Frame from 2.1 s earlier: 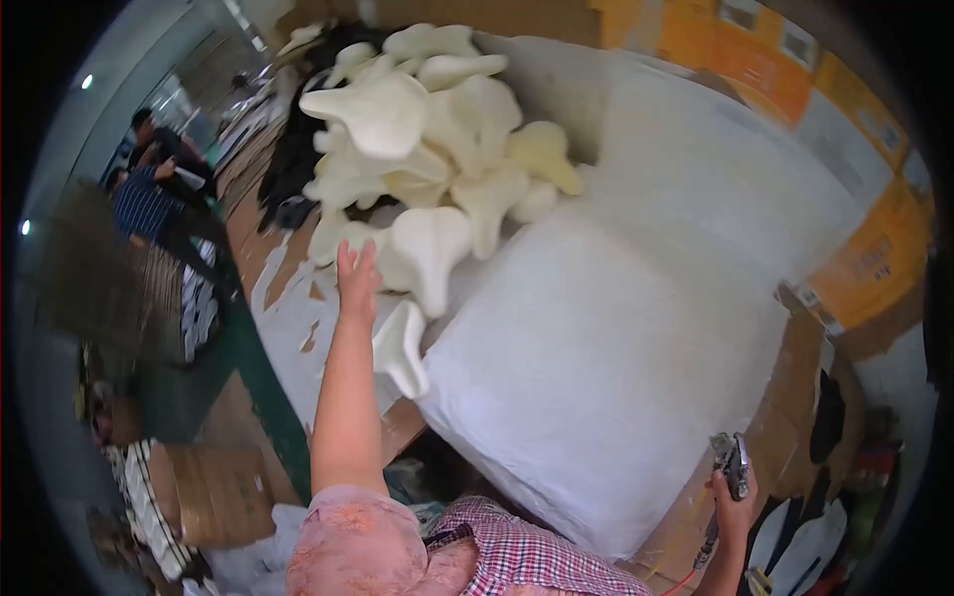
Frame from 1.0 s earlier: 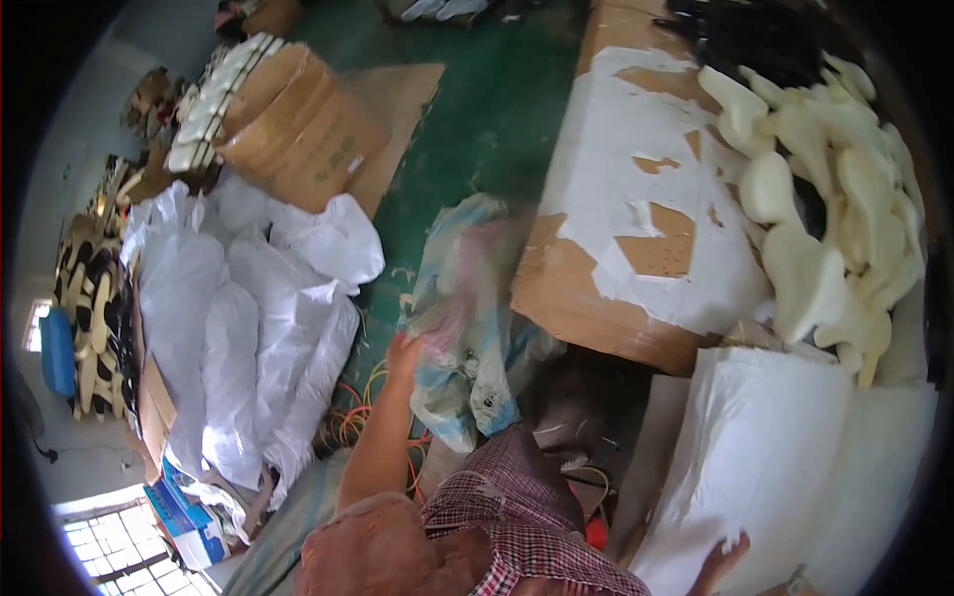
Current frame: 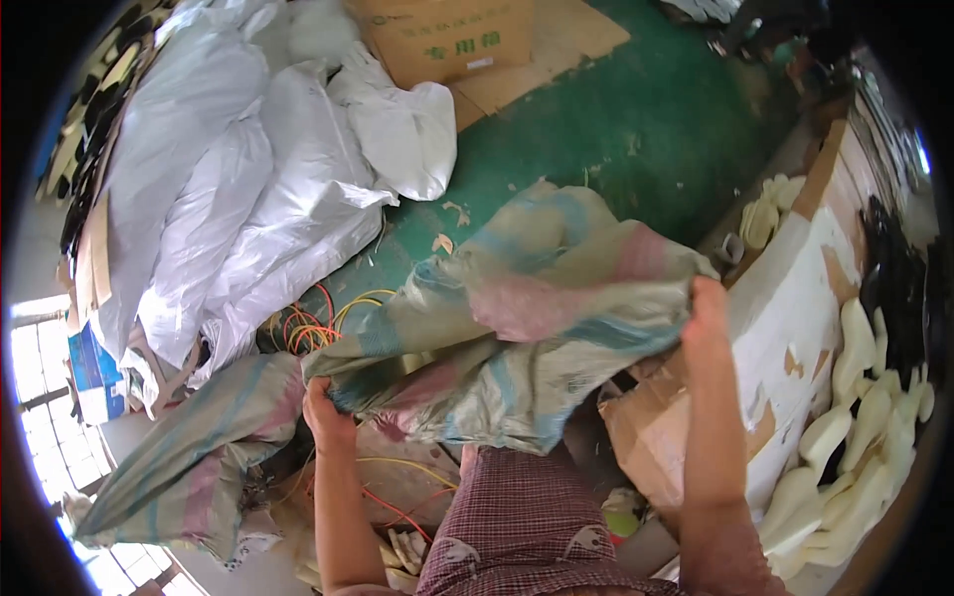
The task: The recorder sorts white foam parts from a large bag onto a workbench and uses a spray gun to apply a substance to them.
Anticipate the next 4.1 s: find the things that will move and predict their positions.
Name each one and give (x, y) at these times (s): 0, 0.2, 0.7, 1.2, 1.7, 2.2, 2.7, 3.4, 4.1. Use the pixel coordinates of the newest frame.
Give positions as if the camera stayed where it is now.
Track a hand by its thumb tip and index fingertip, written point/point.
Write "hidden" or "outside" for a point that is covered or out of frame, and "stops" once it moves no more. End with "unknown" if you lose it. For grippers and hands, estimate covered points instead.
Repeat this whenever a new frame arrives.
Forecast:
striped woven sack: (514, 320) (513, 286) (463, 327) hidden hidden outside outside outside outside
left hand: (321, 379)/(327, 360) (299, 391)/(308, 377) (297, 356)/(310, 334) unknown
right hand: (685, 279)/(677, 267) (761, 259)/(742, 238) (637, 273)/(634, 275) unknown

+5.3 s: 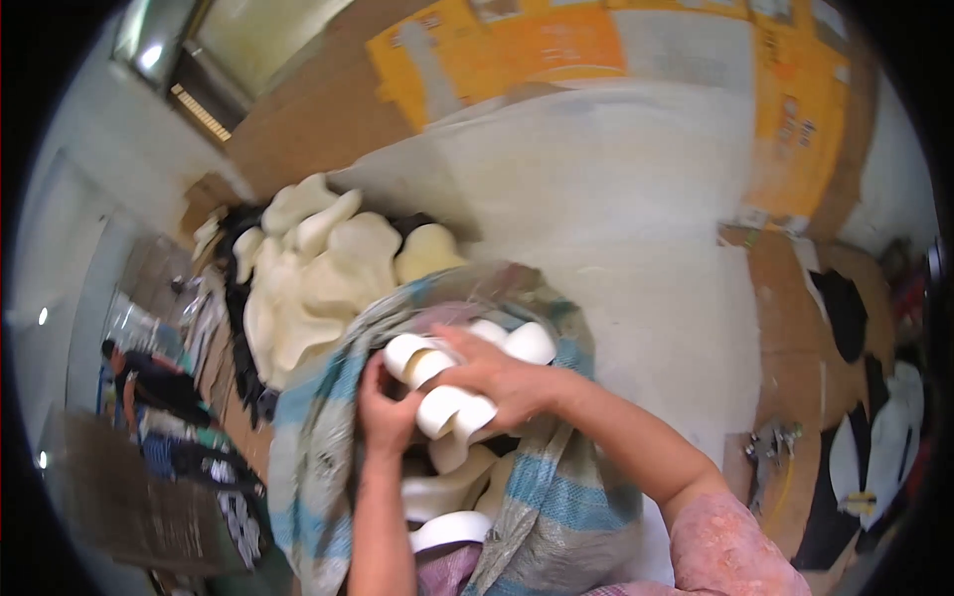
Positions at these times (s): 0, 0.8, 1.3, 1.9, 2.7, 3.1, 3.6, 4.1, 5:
striped woven sack: (455, 447) (478, 439) (459, 480) (456, 496) (435, 495) (408, 512) (449, 497) (484, 477) (447, 504)
stack of white foam saddles: (459, 387) (749, 255) (751, 256) (703, 313) stops
pair of white foam saddles: hidden (448, 454) (448, 454) (437, 466) (416, 471) (385, 479) (393, 453) (687, 212) (546, 390)
bunch of white foam saddles: (450, 532) (450, 532) (450, 532) (450, 532) (450, 532) (450, 532) (450, 532) (450, 532) (460, 560)
left hand: (422, 382)/(396, 349) (315, 399)/(312, 375) (349, 412)/(337, 389) (439, 544)/(418, 516) (332, 469)/(304, 450) (332, 465)/(309, 448) (346, 463)/(328, 445) (345, 459)/(324, 444) (430, 583)/(407, 551)
right hand: (474, 427)/(431, 385) (754, 228)/(747, 189) (785, 237)/(788, 231) (467, 463)/(442, 435) (449, 481)/(440, 475) (441, 484)/(426, 484) (508, 423)/(475, 361) (700, 194)/(722, 152) (621, 509)/(615, 505)

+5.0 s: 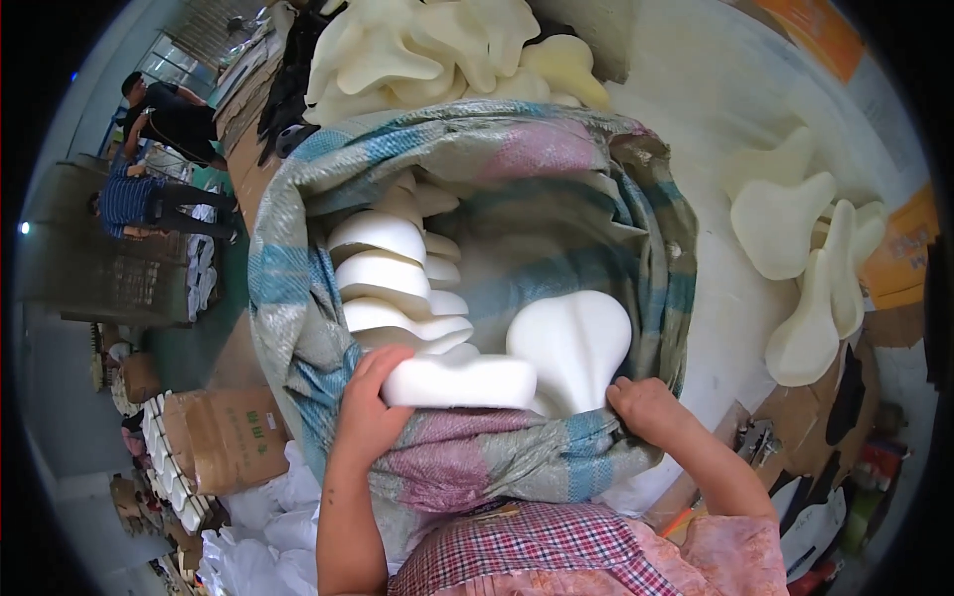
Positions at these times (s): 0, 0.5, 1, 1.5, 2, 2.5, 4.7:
striped woven sack: (477, 305) (424, 321) (424, 321) (479, 299) (443, 326) (433, 329) (423, 295)
bunch of white foam saddles: (459, 381) (423, 328) (576, 297) (769, 270) (755, 270) stops
white foam saddle: (569, 346) (569, 346) (569, 346) (569, 346) (569, 346) (569, 346) (668, 325)
pair of white foam saddles: hidden hidden hidden hidden (430, 418) (429, 401) (328, 369)
left hand: (408, 397)/(404, 346) (360, 370)/(334, 342) (498, 345)/(478, 318) (458, 393)/(452, 361) (479, 511)/(483, 474) (457, 466)/(463, 416) (271, 419)/(263, 383)
right hand: (624, 408)/(621, 400) (547, 300)/(520, 275) (660, 266)/(618, 245) (794, 261)/(807, 232) (598, 414)/(595, 410) (607, 412)/(597, 400) (723, 346)/(729, 305)

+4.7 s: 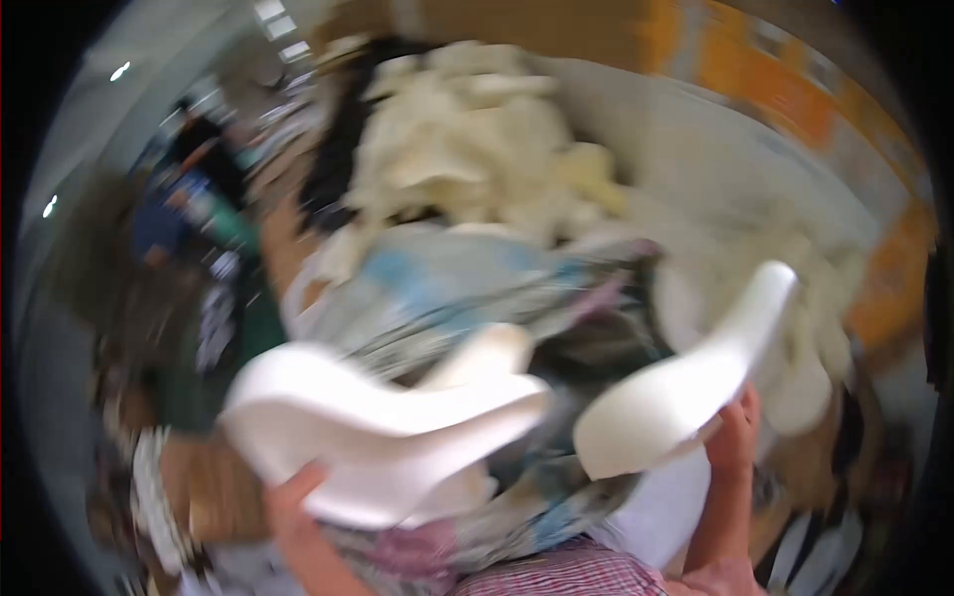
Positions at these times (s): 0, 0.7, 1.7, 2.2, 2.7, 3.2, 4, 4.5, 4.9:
striped woven sack: (477, 387) (477, 387) (477, 387) (477, 387) (436, 379) (376, 385) (345, 357) (359, 362) (388, 355)
white foam saddle: (678, 390) (796, 409) stops
pair of white foam saddles: (380, 432) (591, 396) (595, 378) (697, 151) (671, 195) stops
large stack of white foam saddles: hidden hidden hidden hidden hidden hidden (372, 359) (372, 359) (412, 308)
left hand: (329, 468)/(318, 436) (561, 430)/(553, 404) (577, 356)/(579, 338) (469, 330)/(466, 306) (374, 432)/(354, 410) (306, 382)/(285, 365) (298, 406)/(305, 389) (244, 370)/(240, 358) (353, 371)/(347, 350)
right hand: (725, 397)/(727, 365) (723, 414)/(709, 362) (631, 386)/(616, 331) (708, 166)/(712, 155) (602, 379)/(615, 325) (524, 372)/(539, 335) (465, 246)/(478, 221) (466, 285)/(473, 260) (356, 288)/(348, 286)

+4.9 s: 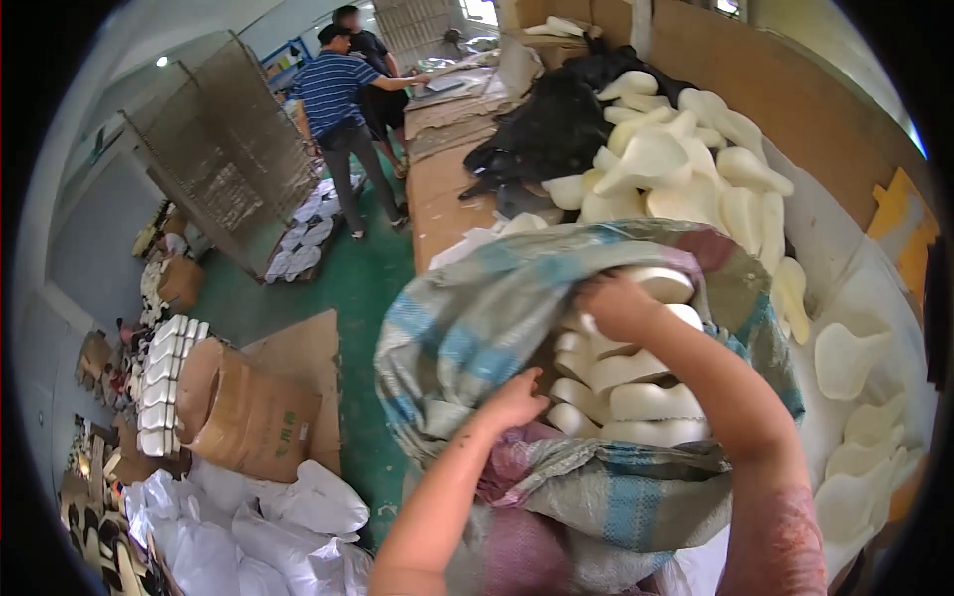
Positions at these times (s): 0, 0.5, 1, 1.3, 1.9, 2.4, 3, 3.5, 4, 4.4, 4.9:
striped woven sack: (581, 395) (584, 409) (584, 414) (584, 414) (584, 414) (584, 414) (584, 414) (584, 414) (609, 430) (627, 455) (648, 451)
large stack of white foam saddles: (648, 365) (684, 380) (689, 434) (692, 442) (838, 443) (827, 425) (819, 442) (811, 449) (817, 443) stops
white foam saddle: hidden hidden hidden hidden hidden hidden hidden hidden hidden (584, 535) (616, 507)
left hand: (546, 401)/(537, 370) (581, 371)/(570, 401) (604, 458)/(579, 425) (630, 427)/(605, 422) (865, 447)/(850, 407) (745, 472)/(745, 461) (810, 449)/(809, 399) (839, 446)/(845, 410) (626, 513)/(619, 484) outside/(548, 593) (551, 514)/(524, 515)
right hand: (599, 316)/(587, 308) (674, 352)/(701, 320) (744, 404)/(744, 405) (758, 453)/(752, 430) (868, 415)/(864, 398) (805, 469)/(811, 448) (854, 410)/(869, 396) (850, 414)/(847, 406) (670, 483)/(665, 466) (612, 561)/(604, 515) (610, 520)/(622, 494)

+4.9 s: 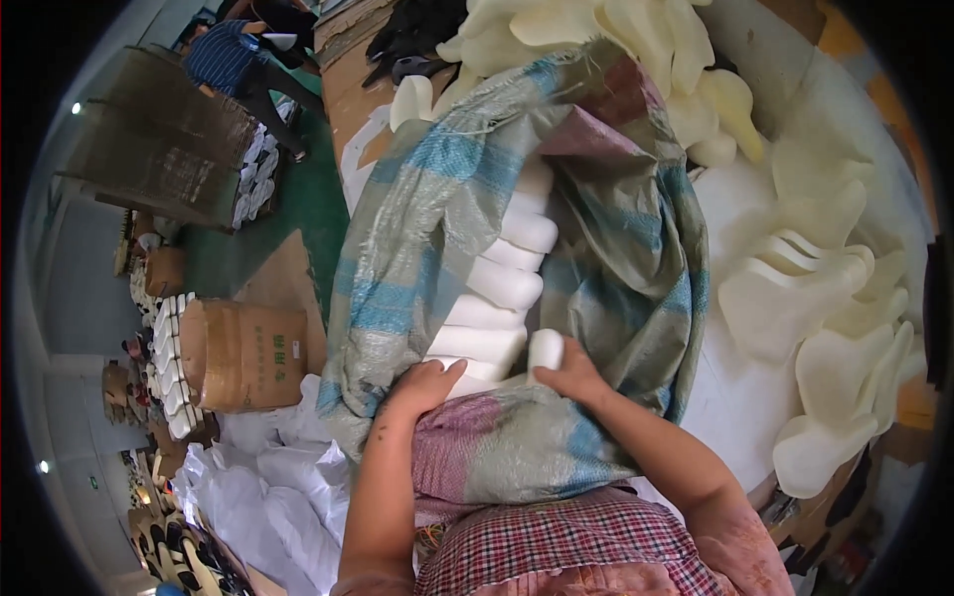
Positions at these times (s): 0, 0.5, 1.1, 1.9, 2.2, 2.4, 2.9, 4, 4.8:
striped woven sack: (514, 291) (514, 291) (514, 291) (514, 291) (514, 291) (514, 291) (514, 291) (486, 293) (473, 295)
white foam saddle: (470, 347) (472, 354) (680, 293) (756, 347) (746, 377) (721, 373) (719, 364) (719, 364) (768, 422)
white foam saddle: (543, 355) (525, 369) (771, 289) (824, 410) (813, 454) (798, 453) (806, 471) (754, 484) (754, 484)
white foam saddle: (459, 375) (466, 381) (734, 291) (779, 325) (791, 383) (791, 383) (791, 383) (791, 383) hidden
left hand: (459, 365)/(442, 371) (454, 383)/(436, 379) (713, 381)/(736, 349) (762, 445)/(778, 366) (736, 399)/(738, 334) (698, 380)/(699, 335) (694, 318)/(681, 278) (429, 364)/(417, 343) (337, 306)/(315, 284)
right hand: (532, 369)/(554, 340) (515, 384)/(539, 370) (746, 277)/(737, 254) (823, 368)/(822, 348) (799, 450)/(832, 431) (784, 453)/(811, 428) (806, 459)/(835, 442) (634, 432)/(629, 411) (811, 434)/(823, 429)

